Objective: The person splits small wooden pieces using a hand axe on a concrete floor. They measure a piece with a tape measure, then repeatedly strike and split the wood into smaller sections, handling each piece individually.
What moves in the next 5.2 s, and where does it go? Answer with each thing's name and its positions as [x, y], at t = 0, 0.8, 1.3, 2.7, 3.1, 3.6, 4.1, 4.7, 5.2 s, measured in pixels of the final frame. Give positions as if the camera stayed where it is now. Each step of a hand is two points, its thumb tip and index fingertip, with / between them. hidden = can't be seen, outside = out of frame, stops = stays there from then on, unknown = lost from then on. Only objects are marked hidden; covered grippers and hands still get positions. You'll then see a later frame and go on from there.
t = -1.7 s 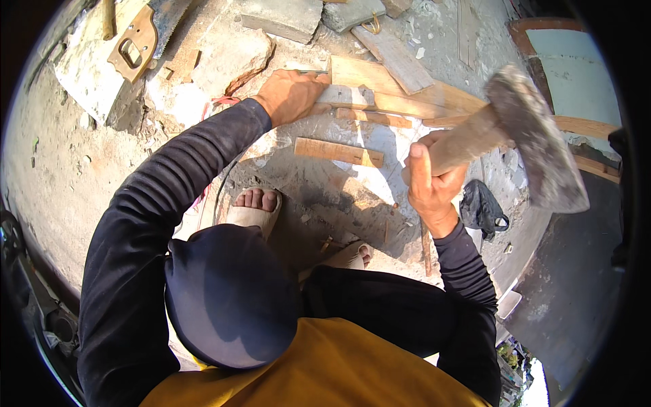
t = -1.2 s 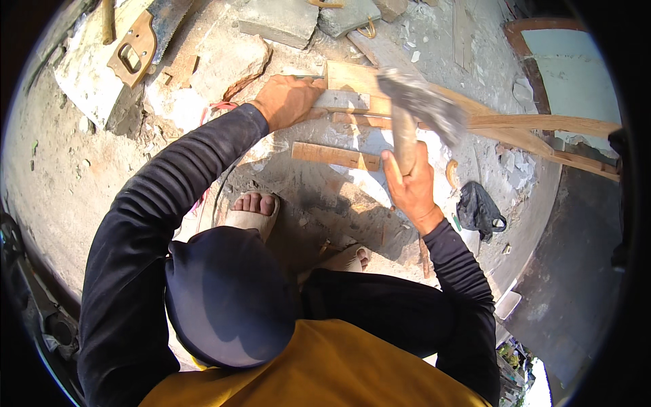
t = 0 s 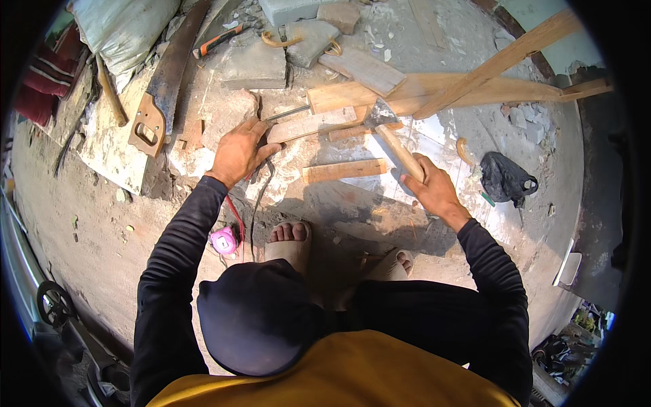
hand axe with wooden handle: [394, 146] [407, 156] [397, 144] stops
wide short wooden board: [363, 70] [363, 70] [358, 68] [308, 91] [305, 94] [299, 100] [302, 99] [302, 100] [297, 96]
left hand: [278, 146]/[267, 126] [282, 150]/[273, 122] [291, 153]/[279, 122] [265, 93]/[267, 99] [263, 103]/[264, 101] [258, 116]/[252, 101] [266, 117]/[253, 101] [265, 122]/[259, 117] [263, 112]/[246, 95]
right hand: [403, 176]/[415, 164] [420, 183]/[432, 170] [375, 96]/[392, 67] [345, 78]/[347, 77] [343, 78]/[346, 76] [338, 86]/[342, 85] [345, 89]/[354, 96] [346, 93]/[354, 100] [343, 96]/[349, 104]

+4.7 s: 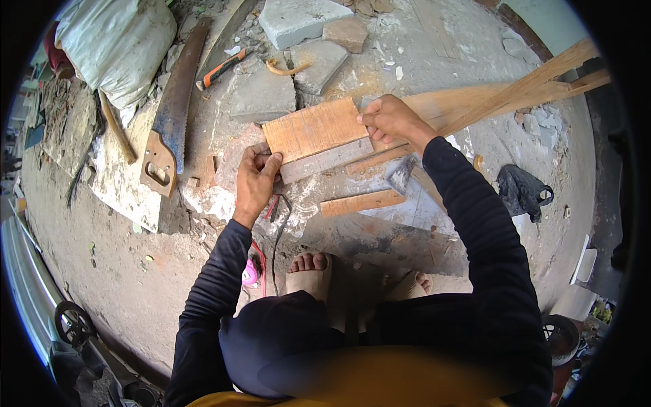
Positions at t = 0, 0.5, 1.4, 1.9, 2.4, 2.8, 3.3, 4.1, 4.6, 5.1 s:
wide short wooden board: [314, 129] [312, 125] [349, 92] [341, 83] [346, 64] [387, 86] [386, 91] [401, 105] [421, 139] [535, 152]
long rusty machete: hidden hidden [454, 218] [458, 219] [492, 247] [481, 236] [534, 215] [508, 164] [534, 171] [590, 207]
left hand: [278, 155]/[272, 150] [276, 148]/[256, 128] [319, 81]/[321, 49] [322, 57]/[319, 34] [324, 37]/[328, 20] [365, 72]/[362, 56] [377, 85]/[368, 69] [388, 82]/[377, 76] [414, 89]/[398, 95] [523, 141]/[513, 120]
right hand: [359, 119]/[368, 125] [357, 123]/[363, 130] [480, 242]/[484, 236] [463, 261]/[470, 254] [492, 277]/[483, 283] [480, 273]/[466, 283] [519, 269]/[510, 281] [503, 257]/[498, 265] [509, 270]/[499, 277] [550, 270]/[539, 271]

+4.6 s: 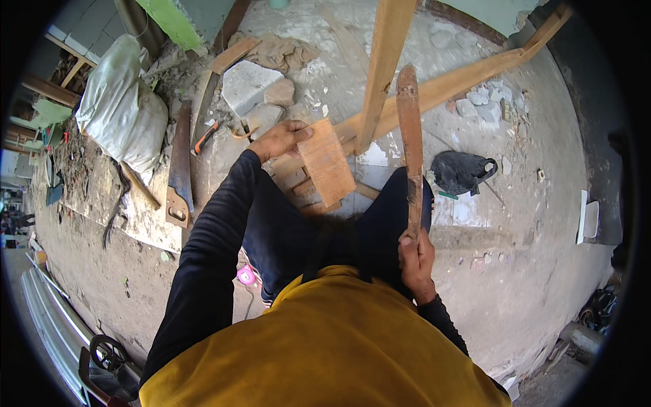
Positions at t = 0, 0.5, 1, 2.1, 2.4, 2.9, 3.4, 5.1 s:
wide short wooden board: [325, 162] [396, 144] [408, 160] [416, 158] [411, 152] [396, 156] [405, 152] [459, 142]
long rusty machete: [413, 158] [495, 166] [443, 152] [470, 154] [472, 161] [419, 136] [419, 139] [491, 154]
left hand: [313, 131]/[312, 135] [391, 141]/[388, 126] [409, 165]/[403, 154] [412, 165]/[408, 157] [405, 158]/[398, 151] [397, 149]/[388, 139] [403, 157]/[398, 143] [386, 144]/[385, 140]
right hand: [405, 237]/[404, 244] [457, 232]/[450, 235] [453, 204]/[453, 210] [472, 197]/[468, 202] [473, 203]/[472, 212] [436, 184]/[438, 184] [425, 186]/[429, 187] [459, 195]/[461, 202]

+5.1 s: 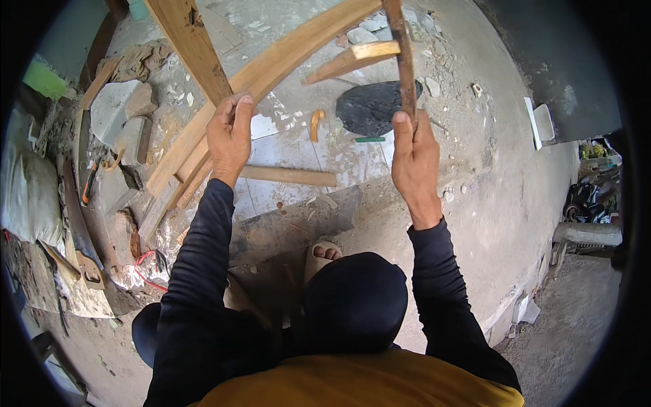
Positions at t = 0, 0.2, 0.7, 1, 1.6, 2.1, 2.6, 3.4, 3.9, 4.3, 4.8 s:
wide short wooden board: [353, 61] [377, 46] [362, 63] [332, 108] [265, 97] [177, 95] [67, 161] [146, 187] [157, 191] stops
long rusty machete: [405, 63] [441, 62] [415, 67] [353, 91] [367, 94] [329, 106] [303, 93] stops
narrow split wood strip: hidden hidden hidden hidden [339, 120] [226, 148] [246, 207] [96, 117] stops
left hand: [248, 100]/[251, 98] [244, 101]/[247, 102] [254, 106]/[254, 105] [314, 116]/[294, 97] [230, 54]/[260, 70] [151, 56]/[164, 58] [18, 193]/[23, 166] [128, 217]/[134, 221] [141, 224]/[151, 228] [142, 223]/[151, 226] [142, 224]/[148, 221]
right hand: [378, 129]/[386, 138] [415, 114]/[415, 124] [399, 125]/[400, 131] [360, 146]/[366, 150] [365, 130]/[366, 145] [325, 125]/[341, 115] [255, 215]/[269, 202] [163, 160]/[170, 154] [171, 162]/[174, 154] stops

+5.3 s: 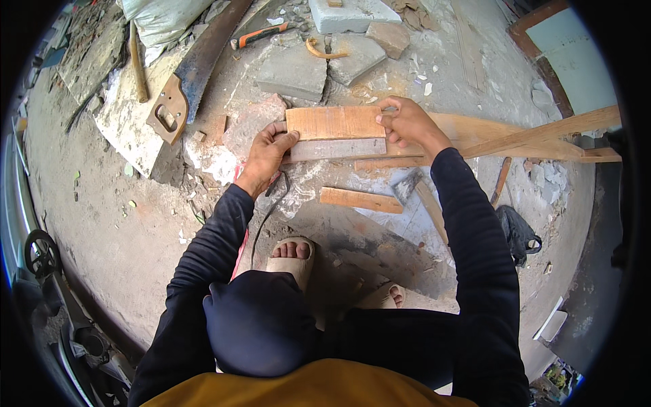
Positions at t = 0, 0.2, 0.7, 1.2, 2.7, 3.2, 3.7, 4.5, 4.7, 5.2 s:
wide short wooden board: [335, 122] [335, 122] [343, 121] [344, 123] [327, 124] [314, 118] [337, 123] stops
small metal nail: hidden hidden hidden hidden hidden hidden hidden hidden [538, 255] [423, 130]
left hand: [296, 132]/[297, 129] [289, 131]/[296, 130] [289, 161]/[291, 142] [300, 167]/[294, 143] [339, 114]/[338, 105] [333, 114]/[327, 106] [347, 123]/[343, 111] [351, 121]/[350, 107] [353, 122]/[351, 106] [362, 123]/[360, 106]
right hand: [378, 119]/[378, 112] [380, 119]/[382, 114] [382, 118]/[385, 115] [383, 119]/[386, 115] [370, 129]/[374, 120] [518, 255]/[514, 250] [499, 237]/[502, 232] [538, 251]/[533, 250] [550, 253]/[547, 251] [424, 138]/[427, 127]

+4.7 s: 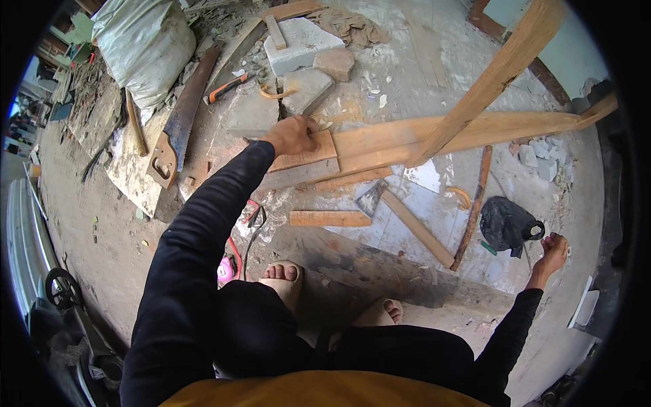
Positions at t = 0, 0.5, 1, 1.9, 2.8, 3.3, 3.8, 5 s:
hand axe with wooden handle: [404, 217] [404, 217] [404, 217] [404, 217] [406, 206] [362, 164] [358, 165] [373, 166]
small metal nail: [544, 239] [366, 141] [332, 146] [327, 144] [324, 146] [327, 146] [326, 147] hidden
left hand: [314, 149]/[313, 135] [321, 148]/[318, 133] [322, 150]/[325, 144] [328, 151]/[327, 146] [325, 152]/[323, 148] [328, 153]/[324, 150] [327, 154]/[325, 150] [336, 153]/[331, 134]
right hand: [557, 233]/[553, 232] [368, 148]/[370, 137] [337, 143]/[339, 143] [329, 147]/[331, 143] [417, 233]/[428, 231] [373, 203]/[383, 197] [376, 200]/[388, 193] [393, 199]/[397, 200]

